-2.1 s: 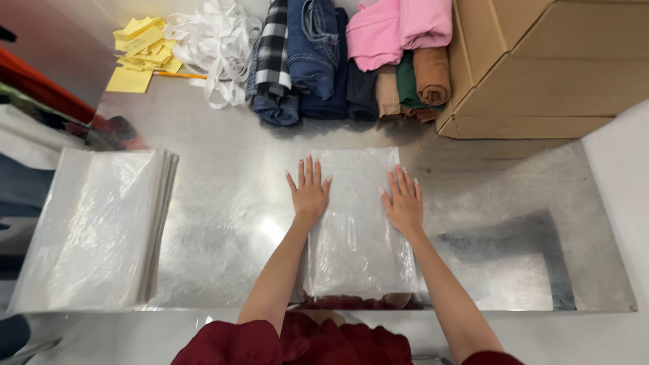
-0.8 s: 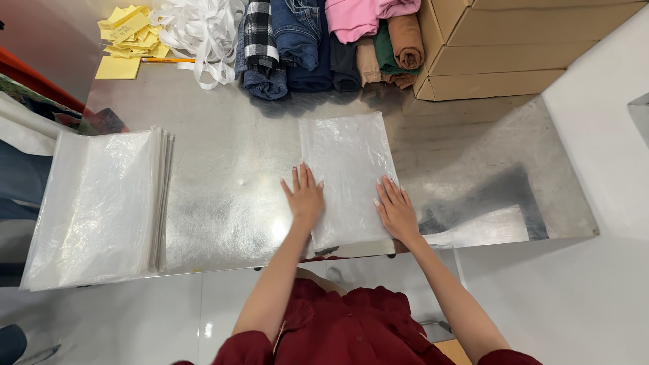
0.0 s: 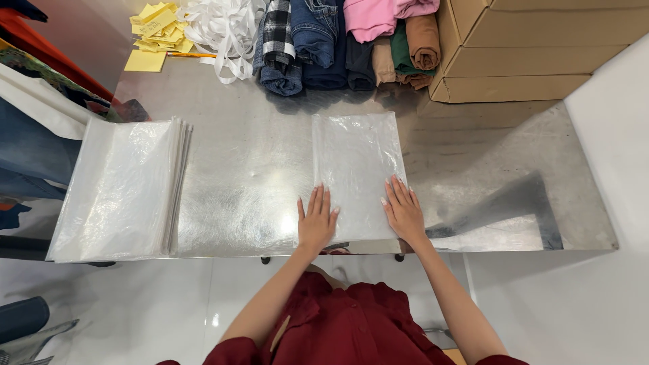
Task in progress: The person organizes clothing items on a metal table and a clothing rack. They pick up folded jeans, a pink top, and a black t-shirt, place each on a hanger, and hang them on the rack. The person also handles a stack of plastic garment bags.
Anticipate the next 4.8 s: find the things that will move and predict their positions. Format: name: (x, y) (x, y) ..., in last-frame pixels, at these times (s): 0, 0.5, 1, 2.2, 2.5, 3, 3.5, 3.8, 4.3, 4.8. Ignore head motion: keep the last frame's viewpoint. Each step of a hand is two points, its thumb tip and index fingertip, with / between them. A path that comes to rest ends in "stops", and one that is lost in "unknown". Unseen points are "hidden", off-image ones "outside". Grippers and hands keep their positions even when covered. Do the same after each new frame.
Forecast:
clear plastic garment bag: (358, 177) (361, 177) (363, 183) (143, 184) (126, 199) (135, 190) (139, 191) (135, 189) (145, 189) (133, 188)
left hand: (339, 208)/(329, 192) (327, 177)/(311, 173) (332, 187)/(327, 183) (115, 173)/(119, 168) (94, 195)/(91, 190) (104, 168)/(102, 164) (109, 175)/(106, 168) (148, 148)/(144, 131) (137, 142)/(130, 131) (141, 144)/(134, 132)
right hand: (384, 202)/(384, 183) (411, 184)/(413, 174) (400, 182)/(412, 177) (217, 168)/(224, 165) (181, 177)/(192, 176) (197, 179)/(204, 187) (199, 176)/(204, 184) (199, 176)/(203, 184) (200, 177)/(204, 185) (138, 152)/(139, 134)

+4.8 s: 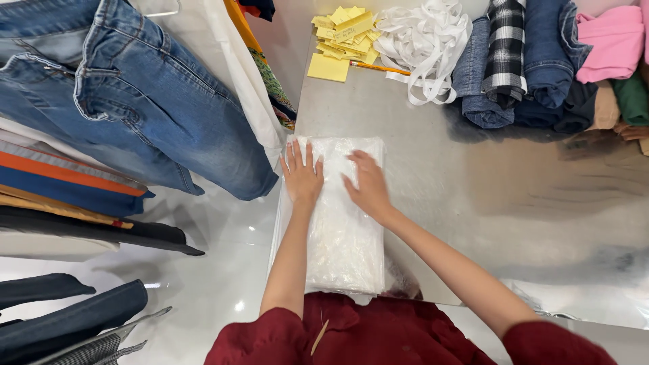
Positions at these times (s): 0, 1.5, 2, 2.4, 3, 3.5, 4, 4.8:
left hand: (320, 160)/(308, 144) (304, 186)/(300, 170) (323, 202)/(314, 183) (307, 219)/(302, 201) (307, 220)/(303, 201) (308, 219)/(304, 200) (313, 215)/(306, 197) (299, 163)/(292, 146)
right hand: (344, 176)/(348, 157) (306, 217)/(308, 195) (344, 216)/(356, 193) (345, 218)/(358, 195) (320, 252)/(328, 220) (333, 224)/(341, 205) (374, 179)/(384, 160) (397, 180)/(408, 164)

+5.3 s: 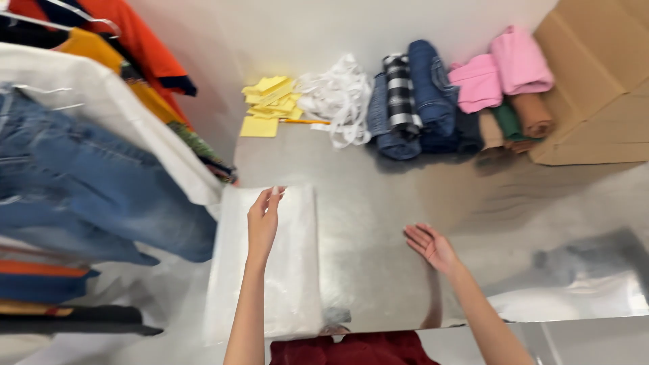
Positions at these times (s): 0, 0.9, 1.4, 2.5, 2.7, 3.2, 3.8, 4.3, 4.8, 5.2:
dark blue jeans: (432, 87) (432, 87) (432, 87) (432, 87) (432, 87) (432, 87) (445, 74) (464, 83) (491, 167) (462, 233)
left hand: (276, 188)/(284, 186) (397, 213)/(393, 212) (383, 238)/(376, 223) (378, 240)/(369, 228) (378, 239)/(369, 226) (403, 190)/(396, 178) (464, 81)/(411, 98) (472, 80)/(438, 92) (496, 194)/(453, 184) (470, 262)/(427, 252)
right hand: (426, 226)/(416, 225) (514, 216)/(511, 222) (507, 238)/(507, 226) (509, 240)/(506, 227) (508, 239)/(505, 225) (481, 203)/(482, 191) (530, 187)/(530, 176) (527, 171)/(521, 169) (486, 185)/(500, 146) (468, 232)/(468, 206)

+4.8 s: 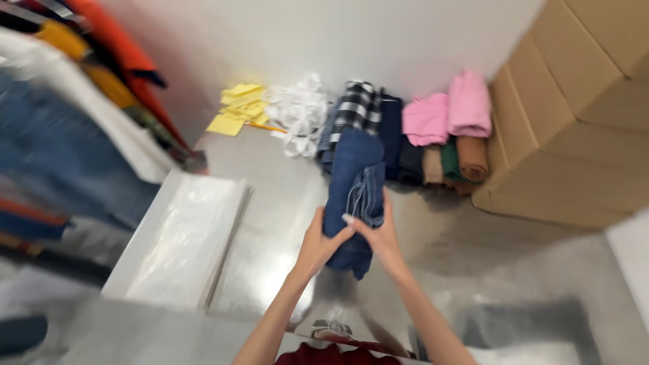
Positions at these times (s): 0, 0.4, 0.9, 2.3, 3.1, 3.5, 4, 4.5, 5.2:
dark blue jeans: (355, 201) (300, 251) outside outside outside outside outside outside outside
left hand: (358, 228)/(336, 212) (296, 284)/(279, 269) outside/(142, 338) outside outside outside outside outside outside
right hand: (344, 216)/(385, 184) (314, 258)/(333, 235) (228, 332)/(242, 313) outside outside outside outside outside outside

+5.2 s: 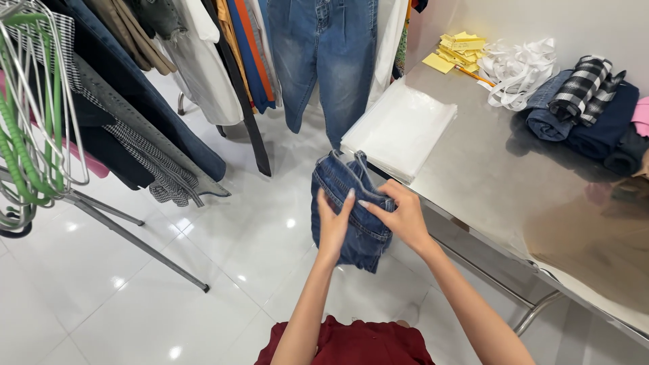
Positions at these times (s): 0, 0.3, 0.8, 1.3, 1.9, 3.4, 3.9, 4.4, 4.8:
dark blue jeans: (350, 213) (355, 238) (351, 224) (326, 226) (376, 232) (216, 267) (136, 275) (145, 265) (150, 247)
left hand: (357, 190)/(323, 186) (335, 219)/(314, 174) (341, 183)/(339, 197) (342, 191)/(346, 200) (357, 195)/(356, 197) (156, 211)/(121, 194) (148, 204)/(141, 180) (139, 190)/(138, 175) (121, 181)/(122, 164)
right hand: (363, 206)/(374, 200) (377, 208)/(381, 204) (346, 225)/(349, 201) (355, 219)/(368, 214) (390, 215)/(399, 214) (212, 191)/(204, 182) (114, 200)/(103, 174) (93, 187)/(104, 204) (136, 133)/(132, 168)

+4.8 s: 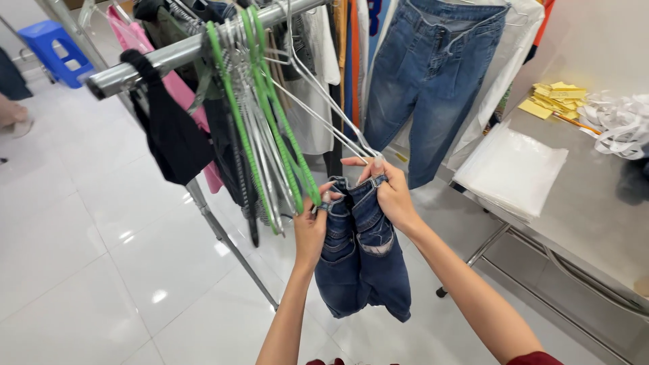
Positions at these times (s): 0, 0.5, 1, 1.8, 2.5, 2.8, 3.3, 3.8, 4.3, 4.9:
dark blue jeans: (361, 253) (451, 262) (573, 327) outside (569, 346) (553, 329) (583, 347) (559, 351) (551, 321) (481, 236)
white wire hanger: (324, 93) (466, 137) (645, 278) (623, 293) (646, 315) (615, 298) outside (641, 306) (596, 284) (478, 178)
left hand: (327, 194)/(330, 180) (369, 204)/(369, 190) (450, 211)/(426, 193) (498, 210)/(488, 219) (489, 216)/(490, 231) (467, 221)/(473, 230) (518, 265)/(512, 263) (506, 281)/(505, 271) (449, 278)/(469, 262) (454, 175)/(451, 177)
right hand: (375, 156)/(360, 184) (575, 223)/(551, 247) outside outside outside outside outside/(644, 307) (628, 264)/(612, 287) (568, 262)/(572, 262) (478, 176)/(479, 170)

